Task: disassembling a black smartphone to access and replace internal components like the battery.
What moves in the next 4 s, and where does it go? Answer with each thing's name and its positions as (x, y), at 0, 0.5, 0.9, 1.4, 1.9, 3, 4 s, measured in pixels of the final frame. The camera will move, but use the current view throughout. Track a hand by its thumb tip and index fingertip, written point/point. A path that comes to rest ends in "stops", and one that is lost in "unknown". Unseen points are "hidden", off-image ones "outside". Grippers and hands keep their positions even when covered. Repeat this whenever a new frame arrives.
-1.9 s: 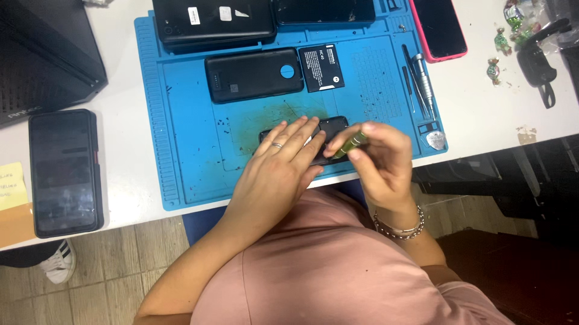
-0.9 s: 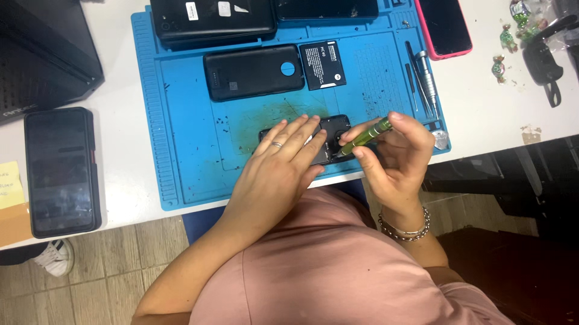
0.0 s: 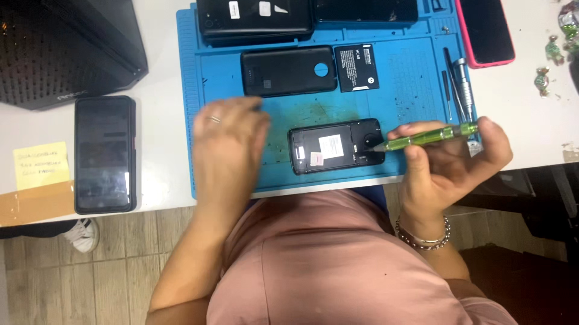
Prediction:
green precision screwdriver: (423, 138) (448, 125) (432, 131) (425, 137) (423, 136) (415, 138) (418, 137)
left hand: (268, 125)/(270, 122) (243, 114)/(250, 104) (351, 172)/(358, 143) stops
right hand: (410, 143)/(480, 127) (431, 126)/(518, 111) (415, 139)/(467, 110) (411, 147)/(455, 121) (409, 146)/(445, 120) (399, 151)/(436, 122) (402, 147)/(441, 119)

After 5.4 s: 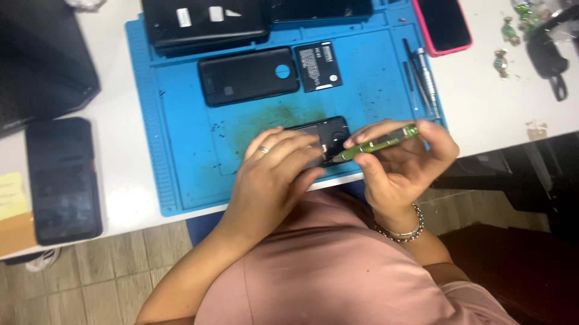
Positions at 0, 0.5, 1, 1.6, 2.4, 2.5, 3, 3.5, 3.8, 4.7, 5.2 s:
green precision screwdriver: (375, 144) (390, 132) (395, 104) (386, 113) (378, 120) (378, 117) (381, 114) (377, 122) (380, 119) (376, 121) (381, 114)
left hand: (323, 169)/(321, 153) (216, 129)/(220, 128) (309, 168)/(306, 145) (314, 172)/(314, 142) stops
right hand: (361, 152)/(417, 128) (373, 137)/(438, 117) (376, 106)/(434, 74) (369, 120)/(416, 85) (381, 127)/(399, 99) (369, 133)/(399, 95) (368, 126)/(401, 93) (377, 128)/(398, 103) (374, 125)/(399, 100) (367, 131)/(395, 99) (368, 121)/(403, 88)

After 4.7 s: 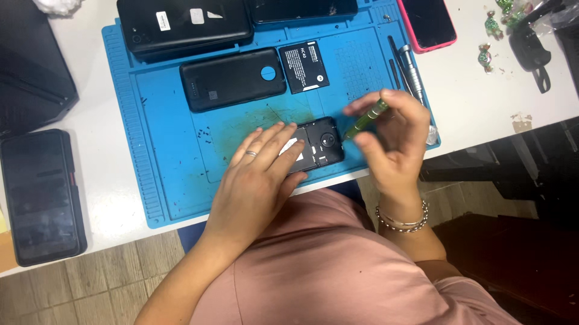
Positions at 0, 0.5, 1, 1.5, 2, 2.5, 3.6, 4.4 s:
green precision screwdriver: (365, 120) (371, 113) (365, 121) (370, 120) (372, 116) (367, 118) (388, 118) (382, 120)
left hand: (304, 174)/(303, 144) (304, 173)/(302, 145) (305, 173)/(303, 144) (304, 173)/(303, 144) (304, 173)/(303, 145) (303, 173)/(302, 146) (306, 175)/(305, 146) (298, 156)/(298, 155)
right hand: (357, 131)/(384, 97) (358, 121)/(392, 86) (366, 129)/(385, 101) (359, 133)/(389, 98) (354, 132)/(393, 95) (361, 128)/(388, 93) (375, 129)/(423, 94) (365, 129)/(425, 93)

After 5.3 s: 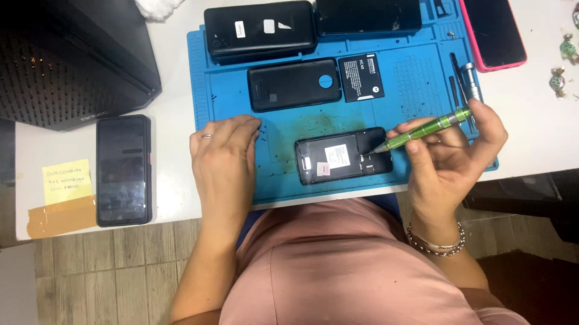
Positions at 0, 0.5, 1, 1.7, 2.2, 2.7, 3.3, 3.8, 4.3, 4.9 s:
black smartphone without back cover: (344, 155) (344, 155) (350, 155) (354, 152) (348, 142) (313, 136) (337, 158) (338, 181) (341, 181) (335, 181)
green precision screwdriver: (423, 131) (450, 126) (459, 133) (496, 102) (466, 91) stops
round metal pry tool: hidden hidden hidden hidden hidden (482, 156) (443, 163) (387, 173) (384, 173) (367, 177)
left hand: (253, 132)/(260, 121) (281, 145)/(283, 133) (363, 177)/(362, 136) (356, 180)/(373, 121) (354, 154)/(333, 137) (311, 137)/(298, 106) (337, 167)/(346, 138) (351, 192)/(361, 165) (350, 194)/(359, 169) (345, 191)/(357, 166)
right hand: (407, 137)/(471, 105) (437, 130)/(515, 106) (443, 135)/(530, 114) (479, 110)/(497, 83) (484, 96)/(494, 83) (484, 161)/(500, 148) (443, 160)/(427, 141) (404, 174)/(398, 168) (398, 173)/(389, 166) (383, 183)/(375, 174)

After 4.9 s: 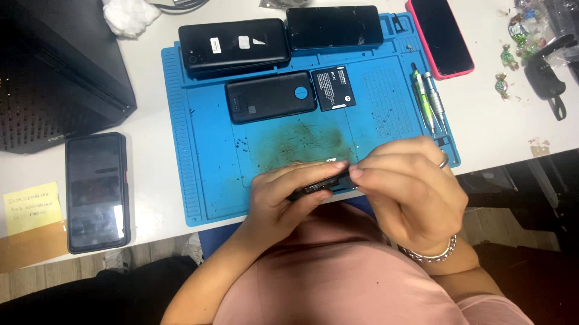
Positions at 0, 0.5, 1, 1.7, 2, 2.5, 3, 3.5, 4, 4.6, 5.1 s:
black smartphone without back cover: (319, 184) (321, 177) (316, 177) (318, 176) (319, 175) (323, 178) (333, 178) (320, 171) (327, 170) (326, 174) (324, 175)
round metal pry tool: (349, 177) (339, 179) (344, 173) (350, 166) (345, 175) (352, 174) (351, 167) (386, 142) (381, 156) (382, 154) (381, 149)
left hand: (329, 193)/(339, 168) (331, 187)/(337, 160) (330, 186)/(335, 159) (328, 185)/(331, 161) (328, 186)/(335, 160) (334, 188)/(339, 162) (336, 189)/(336, 168) (330, 177)/(345, 151) (342, 176)/(350, 154) (344, 183)/(351, 157) (341, 184)/(347, 157)
right hand: (364, 181)/(356, 173) (347, 182)/(342, 181) (353, 178)/(348, 171) (348, 175)/(355, 164) (359, 184)/(352, 174) (352, 180)/(367, 177) (351, 171)/(358, 170) (385, 142)/(387, 126) (382, 158)/(382, 148) (382, 158)/(383, 143) (391, 147)/(388, 141)

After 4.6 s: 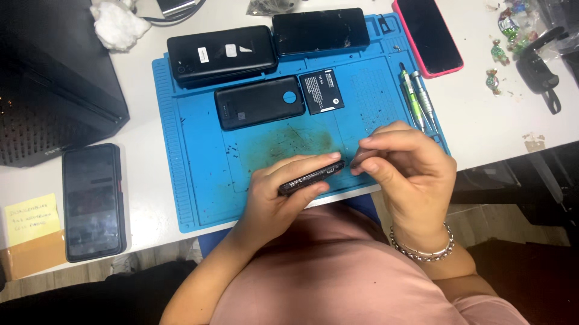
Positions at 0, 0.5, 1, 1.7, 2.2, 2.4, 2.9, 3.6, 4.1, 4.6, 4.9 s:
black smartphone without back cover: (311, 177) (309, 178) (310, 178) (310, 181) (315, 186) (315, 186) (314, 183) (318, 188) (318, 189) (316, 187) (314, 182)
round metal pry tool: (364, 155) (362, 150) (362, 145) (356, 158) (346, 181) (341, 182) (334, 181) (340, 173) (336, 168) (335, 174) (338, 178)
left hand: (329, 186)/(335, 159) (326, 186)/(331, 159) (326, 187)/(331, 159) (327, 188)/(333, 161) (327, 193)/(337, 166) (328, 193)/(338, 167) (329, 191)/(336, 163) (333, 196)/(335, 173) (333, 199)/(336, 174) (332, 196)/(334, 171) (331, 191)/(335, 163)
right hand: (363, 159)/(365, 145) (371, 148)/(370, 143) (350, 154)/(368, 117) (363, 150)/(373, 116) (363, 183)/(352, 180) (363, 184)/(353, 183) (354, 189)/(337, 179) (346, 175)/(342, 173) (337, 170)/(335, 177) (338, 174)/(337, 174) (343, 181)/(343, 176)

